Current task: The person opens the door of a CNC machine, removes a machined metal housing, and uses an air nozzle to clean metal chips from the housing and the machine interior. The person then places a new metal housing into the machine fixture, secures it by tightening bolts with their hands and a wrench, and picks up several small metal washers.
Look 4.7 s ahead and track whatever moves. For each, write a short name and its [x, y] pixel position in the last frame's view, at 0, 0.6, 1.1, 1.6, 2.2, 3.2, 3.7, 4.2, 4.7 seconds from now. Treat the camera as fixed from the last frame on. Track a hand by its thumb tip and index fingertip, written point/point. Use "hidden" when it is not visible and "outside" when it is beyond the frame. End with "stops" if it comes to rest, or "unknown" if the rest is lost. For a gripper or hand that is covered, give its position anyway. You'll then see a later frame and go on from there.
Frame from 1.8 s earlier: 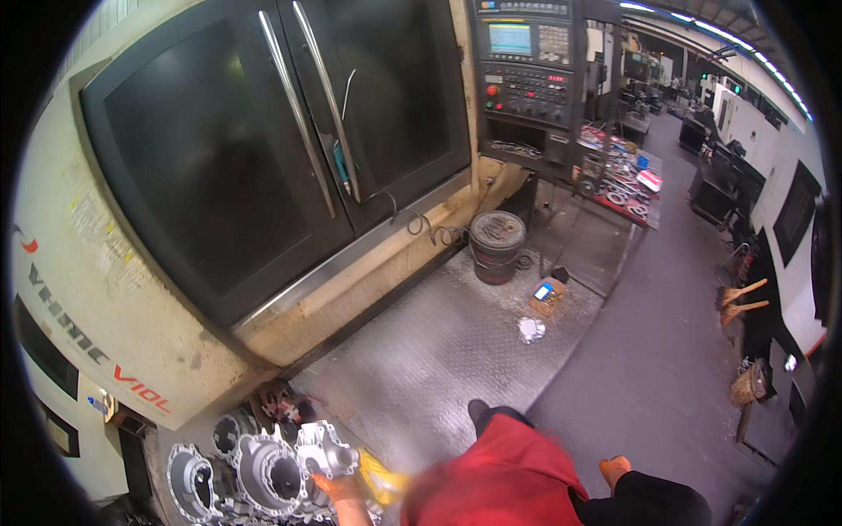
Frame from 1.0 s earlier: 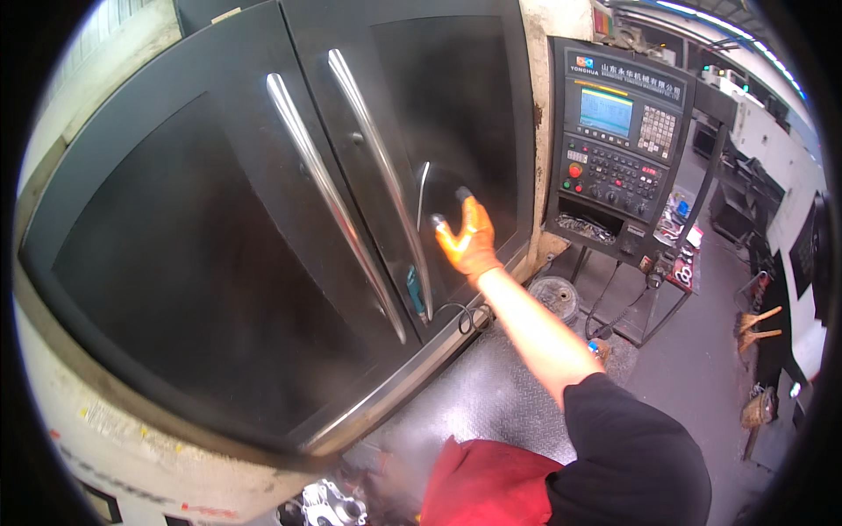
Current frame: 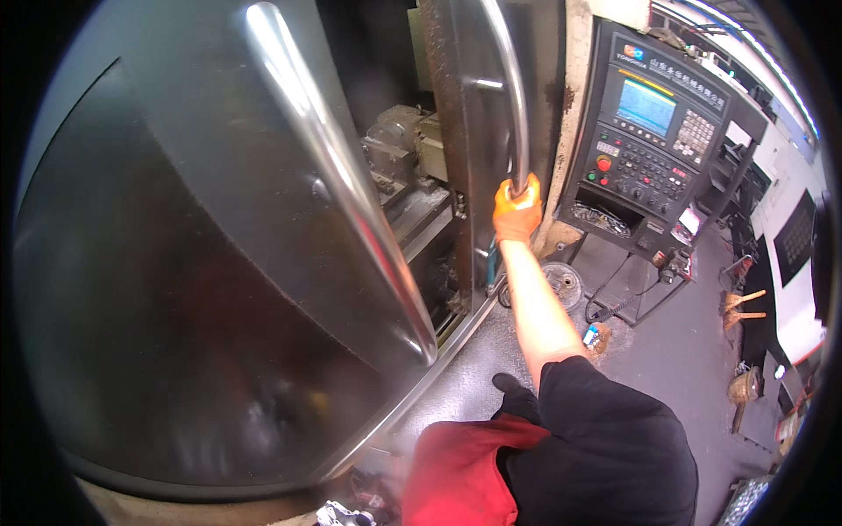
dark sliding machine door with steel handle: [500, 138] [541, 122] stops
dark sliding machine door with steel handle: [217, 276] [217, 276] [233, 343] [134, 427] [140, 469] stops
silver cast housing cover: [345, 515] outside outside outside [375, 408] [291, 311] stops
left hand: [309, 471]/[311, 458] outside/[384, 524] outside [437, 525]/[421, 524] [359, 427]/[351, 417] [285, 321]/[275, 343] [246, 312]/[237, 309] [363, 403]/[356, 404] [391, 430]/[385, 433]
right hand: [508, 181]/[528, 175] [534, 188]/[549, 171] [393, 338]/[397, 354] [257, 487]/[244, 465] [507, 307]/[504, 302] [549, 322]/[558, 321] [530, 315]/[534, 318] [600, 236]/[605, 237] [602, 223]/[602, 216]

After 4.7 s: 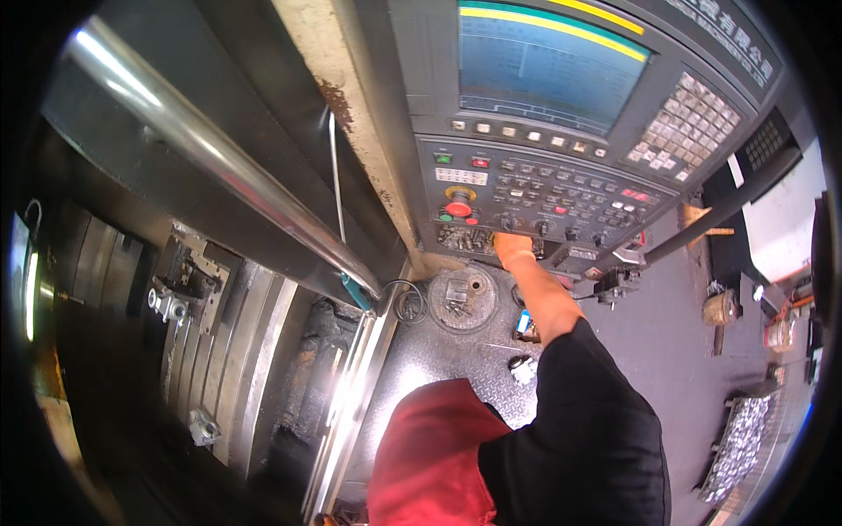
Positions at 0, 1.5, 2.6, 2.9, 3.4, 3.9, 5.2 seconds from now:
steel open-end wrench: hidden [289, 456] [163, 381] [135, 341] [145, 323] hidden hidden
left hand: [327, 513]/[325, 513] [277, 453]/[241, 449] [148, 371]/[145, 358] [114, 346]/[116, 333] [131, 325]/[126, 322] [134, 309]/[131, 312] [128, 299]/[123, 302]
right hand: [500, 226]/[501, 211] [348, 479]/[319, 467] [161, 289]/[157, 259] [162, 289]/[164, 264] stops

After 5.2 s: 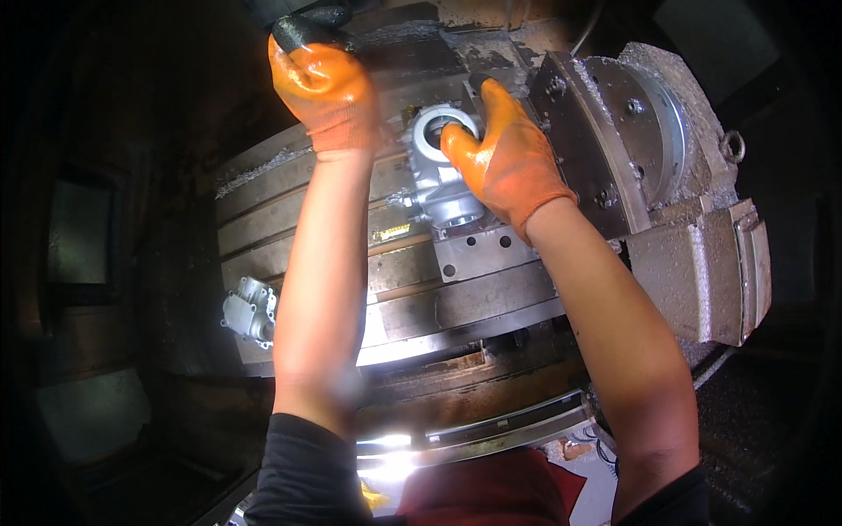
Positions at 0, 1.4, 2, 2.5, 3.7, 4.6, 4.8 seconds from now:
steel open-end wrench: hidden hidden [384, 208] hidden [353, 210] [349, 252] [349, 252]
left hand: [343, 40]/[320, 30] [317, 74]/[343, 73] [351, 136]/[347, 139] [294, 293]/[354, 234] [364, 201]/[349, 205] [379, 183]/[387, 156] [384, 180]/[392, 153]
right hand: [455, 131]/[495, 88] [463, 129]/[505, 86] [469, 123]/[511, 82] [462, 122]/[509, 81] [466, 128]/[509, 87] [442, 191]/[410, 133] [441, 201]/[414, 138]

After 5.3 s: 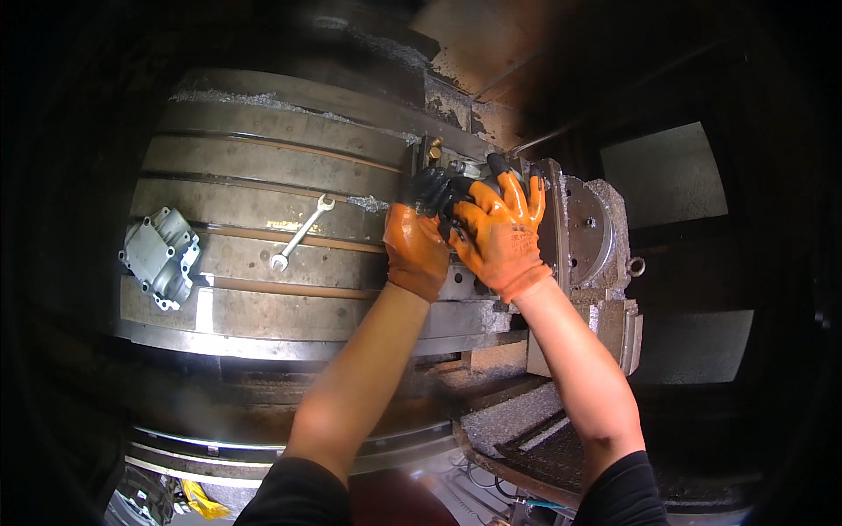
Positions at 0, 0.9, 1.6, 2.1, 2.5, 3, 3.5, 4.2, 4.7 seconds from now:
handful of small steel nuts: hidden [432, 165] [435, 173] [430, 178] hidden hidden hidden hidden [415, 190]
left hand: [431, 196]/[433, 174] [412, 136]/[431, 128] [415, 138]/[435, 129] [415, 145]/[428, 137] [412, 150]/[422, 148] [413, 156]/[423, 148] [368, 168]/[389, 157] [401, 160]/[417, 150] [402, 160]/[413, 155]
right hand: [456, 234]/[459, 213] [459, 175]/[482, 136] [464, 172]/[475, 147] [466, 172]/[467, 170] [460, 171]/[463, 170] [437, 177]/[440, 157] [440, 201]/[442, 153] [445, 181]/[453, 167] [434, 184]/[447, 165]

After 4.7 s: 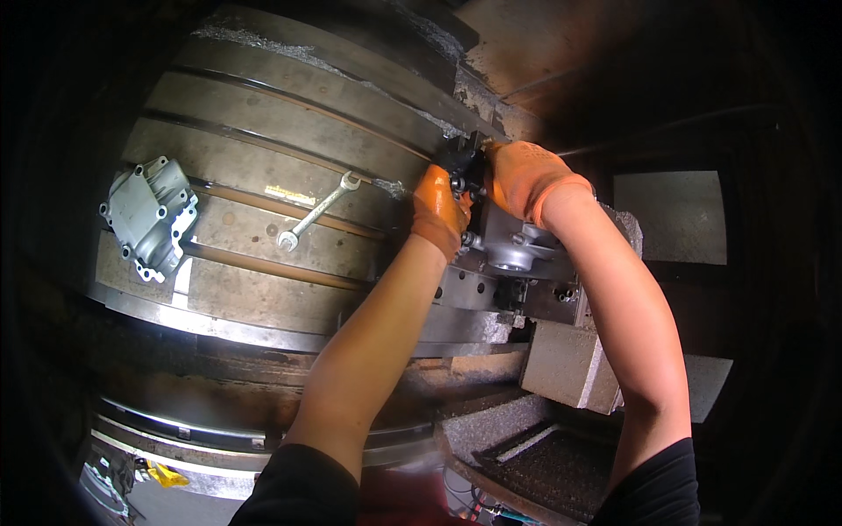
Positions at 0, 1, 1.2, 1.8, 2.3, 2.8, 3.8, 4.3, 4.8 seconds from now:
handful of small steel nuts: [458, 187] [442, 230] [444, 228] [450, 225] [441, 231] [364, 326] [383, 298] [384, 323] [385, 326]
left hand: [451, 151]/[463, 149] [420, 198]/[444, 196] [430, 204]/[448, 196] [456, 213]/[455, 198] [434, 209]/[449, 198] [354, 308]/[382, 293] [410, 303]/[409, 295] [418, 319]/[425, 319] [389, 342]/[401, 328]
right hand: [486, 186]/[500, 168] [470, 243]/[479, 181] [481, 233]/[478, 182] [475, 243]/[482, 209] [460, 241]/[459, 195] [457, 397]/[465, 377] [371, 322]/[382, 320] [369, 329]/[380, 329] [370, 332]/[383, 331]

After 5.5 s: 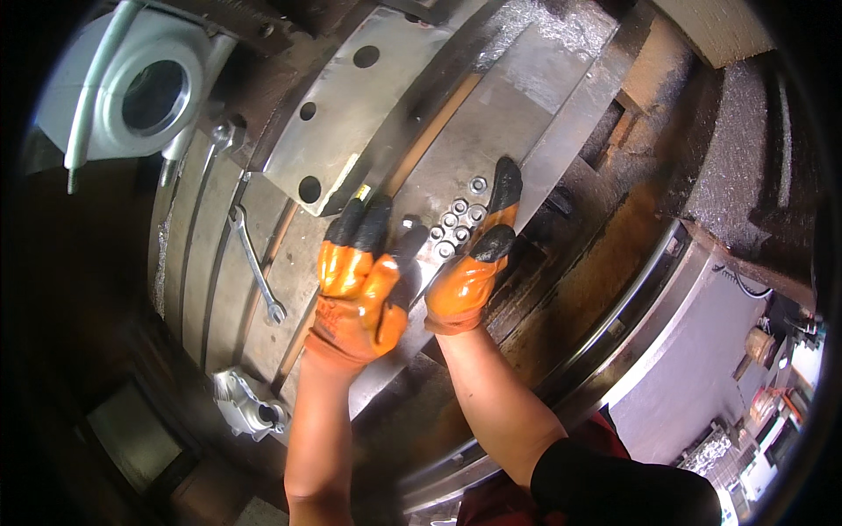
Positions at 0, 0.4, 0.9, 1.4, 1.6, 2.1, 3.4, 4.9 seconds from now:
machined silver housing half: [125, 95] [125, 95] [125, 95] [125, 95] [130, 89] [90, 112] [80, 159] [297, 330]
left hand: [391, 293]/[397, 256] [404, 416]/[397, 385] [354, 453]/[311, 440] [60, 195]/[96, 143] [108, 95]/[153, 67] [115, 99]/[140, 73] [119, 125]/[136, 102] [280, 290]/[272, 290]
right hand: [464, 239]/[482, 211] [488, 202]/[501, 175] [409, 368]/[403, 299] [219, 203]/[277, 121] [215, 189]/[244, 143] [182, 182]/[200, 180] [182, 226]/[198, 223] [329, 353]/[345, 354]

